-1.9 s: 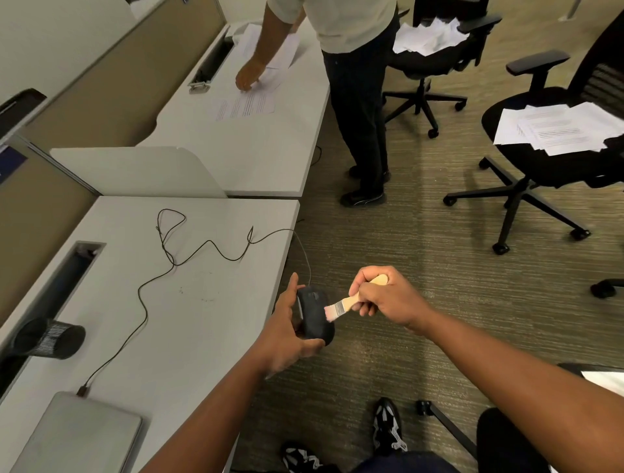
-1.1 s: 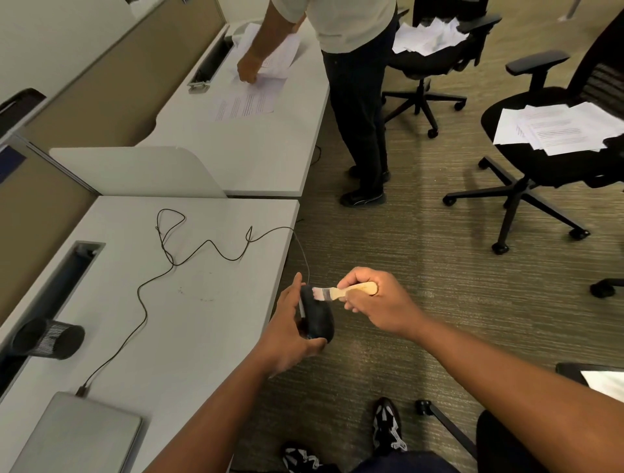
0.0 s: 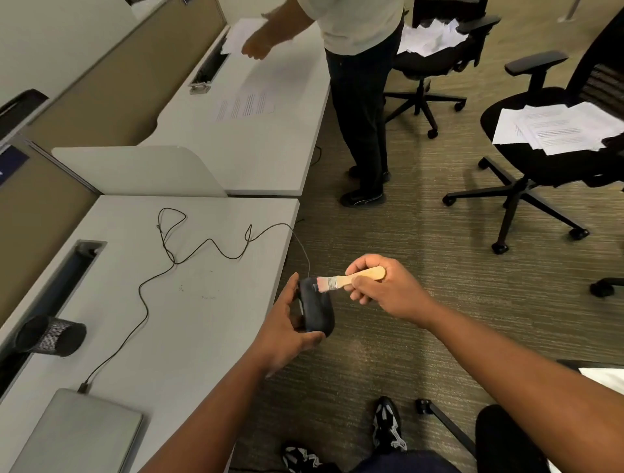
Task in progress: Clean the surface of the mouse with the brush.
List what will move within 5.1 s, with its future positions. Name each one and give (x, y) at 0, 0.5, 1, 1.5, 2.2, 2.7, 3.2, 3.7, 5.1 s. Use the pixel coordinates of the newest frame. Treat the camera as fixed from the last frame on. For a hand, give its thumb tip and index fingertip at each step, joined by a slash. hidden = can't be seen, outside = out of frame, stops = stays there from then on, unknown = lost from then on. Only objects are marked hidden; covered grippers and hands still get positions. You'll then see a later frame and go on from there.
small wooden-handled brush: (351, 279) (349, 276) (345, 274) (344, 275) (351, 270) (350, 264) (350, 263) (357, 268) (348, 264)
left hand: (326, 343)/(301, 275) (324, 344)/(309, 279) (328, 345)/(314, 280) (328, 346)/(315, 281) (322, 340)/(306, 275) (323, 342)/(310, 274) (322, 340)/(310, 274) (320, 335)/(304, 270) (323, 340)/(311, 274)
right hand: (352, 280)/(347, 276) (347, 282)/(344, 281) (343, 281)/(340, 279) (342, 280)/(340, 278) (349, 271)/(344, 271) (346, 266)/(341, 266) (349, 265)/(344, 266) (356, 268)/(350, 267) (351, 275)/(344, 271)

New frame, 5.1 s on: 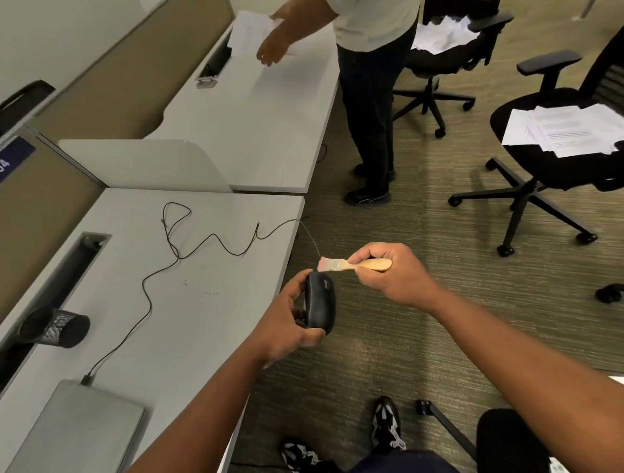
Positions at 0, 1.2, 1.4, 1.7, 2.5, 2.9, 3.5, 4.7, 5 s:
small wooden-handled brush: (354, 264) (352, 264) (356, 269) (356, 265) (347, 277) (350, 270) (345, 293) (343, 271) (348, 284)
right hand: (357, 275)/(350, 271) (355, 263)/(351, 268) (360, 268)/(355, 272) (358, 271)/(354, 267) (348, 288)/(344, 284) (350, 279)/(344, 275) (348, 299)/(340, 299) (342, 276)/(335, 275) (348, 278)/(341, 282)

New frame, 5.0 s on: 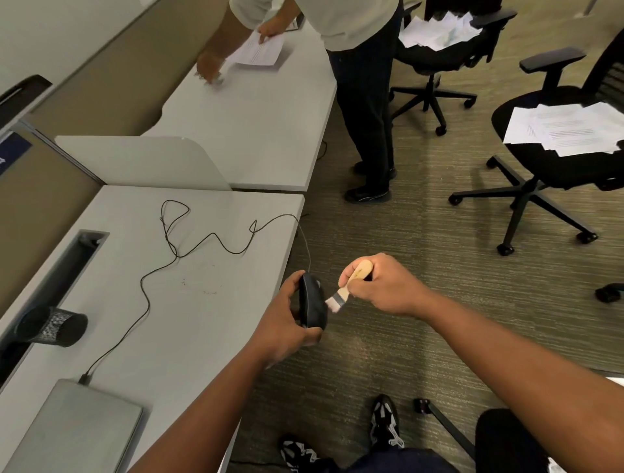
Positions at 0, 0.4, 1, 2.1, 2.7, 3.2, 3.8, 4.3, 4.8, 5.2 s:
small wooden-handled brush: (349, 286) (344, 276) (358, 261) (355, 273) (355, 273) (349, 263) (345, 291) (344, 284) (350, 286) (344, 288)
right hand: (349, 280)/(342, 283) (342, 280)/(336, 280) (355, 270)/(348, 262) (356, 280)/(348, 277) (355, 278)/(348, 277) (346, 268)/(342, 270) (340, 290)/(340, 296) (339, 287)/(337, 292) (345, 288)/(342, 292) (340, 290)/(338, 296)

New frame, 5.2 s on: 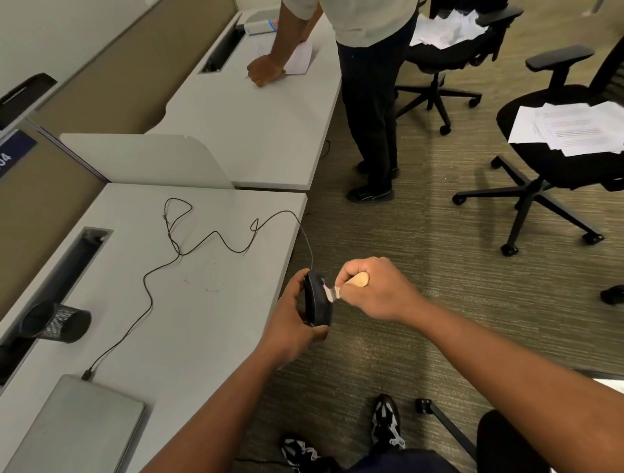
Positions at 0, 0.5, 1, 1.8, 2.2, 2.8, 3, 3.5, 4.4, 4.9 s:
small wooden-handled brush: (346, 287) (348, 294) (345, 288) (340, 268) (347, 291) (340, 278) (342, 275) (343, 275) (336, 276) (358, 285)
right hand: (342, 289)/(340, 295) (345, 297)/(341, 301) (346, 293)/(339, 295) (336, 272)/(327, 272) (346, 288)/(336, 292) (331, 283)/(321, 273) (333, 282)/(323, 273) (338, 282)/(326, 273) (337, 289)/(329, 281) (361, 293)/(354, 291)

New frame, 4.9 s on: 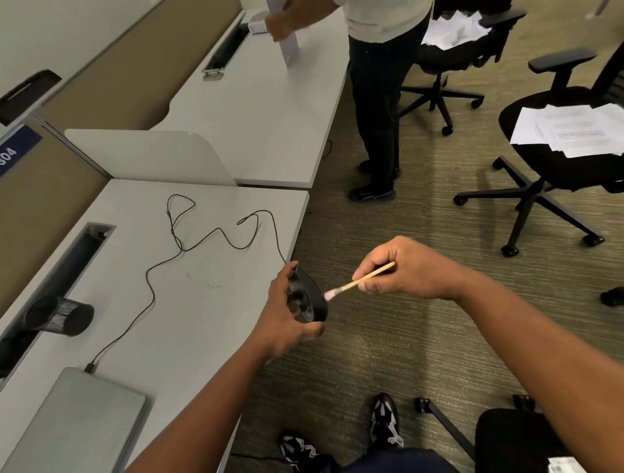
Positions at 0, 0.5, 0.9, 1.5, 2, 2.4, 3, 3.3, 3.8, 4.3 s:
small wooden-handled brush: (360, 280) (357, 294) (341, 267) (341, 252) (350, 274) (342, 268) (341, 257) (346, 274) (354, 283) (348, 282)
left hand: (325, 332)/(300, 263) (328, 332)/(303, 262) (332, 332)/(310, 261) (329, 329)/(310, 259) (327, 325)/(307, 253) (328, 330)/(310, 259) (333, 334)/(314, 259) (328, 326)/(303, 258) (327, 322)/(303, 254) (306, 283)/(306, 260)
right hand: (362, 288)/(356, 285) (362, 302)/(358, 302) (344, 280)/(331, 272) (339, 260)/(330, 252) (345, 278)/(340, 284) (343, 276)/(332, 273) (339, 263)/(332, 261) (348, 282)/(339, 281) (357, 289)/(347, 288) (352, 290)/(338, 287)

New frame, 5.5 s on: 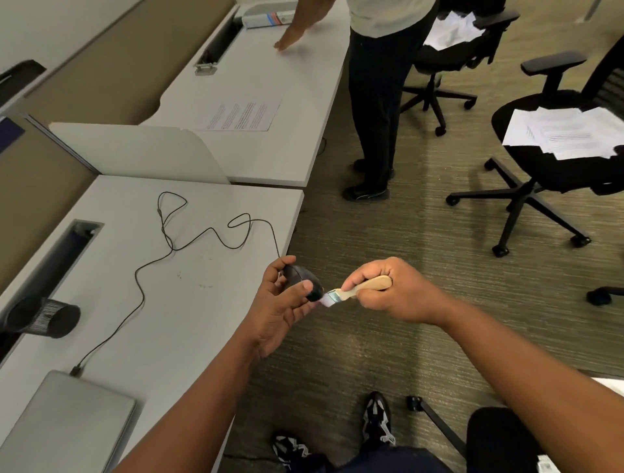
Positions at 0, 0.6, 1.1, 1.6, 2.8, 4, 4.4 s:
small wooden-handled brush: (356, 290) (356, 278) (367, 273) (368, 270) (351, 275) (355, 254) (360, 266)
left hand: (314, 288)/(300, 261) (313, 311)/(309, 264) (312, 320)/(302, 264) (310, 324)/(304, 265) (327, 329)/(303, 272) stops
right hand: (362, 297)/(346, 296) (361, 282)/(350, 277) (370, 280)/(361, 274) (368, 274)/(359, 268) (348, 279)/(341, 268) (349, 258)/(346, 251) (359, 270)/(351, 264)

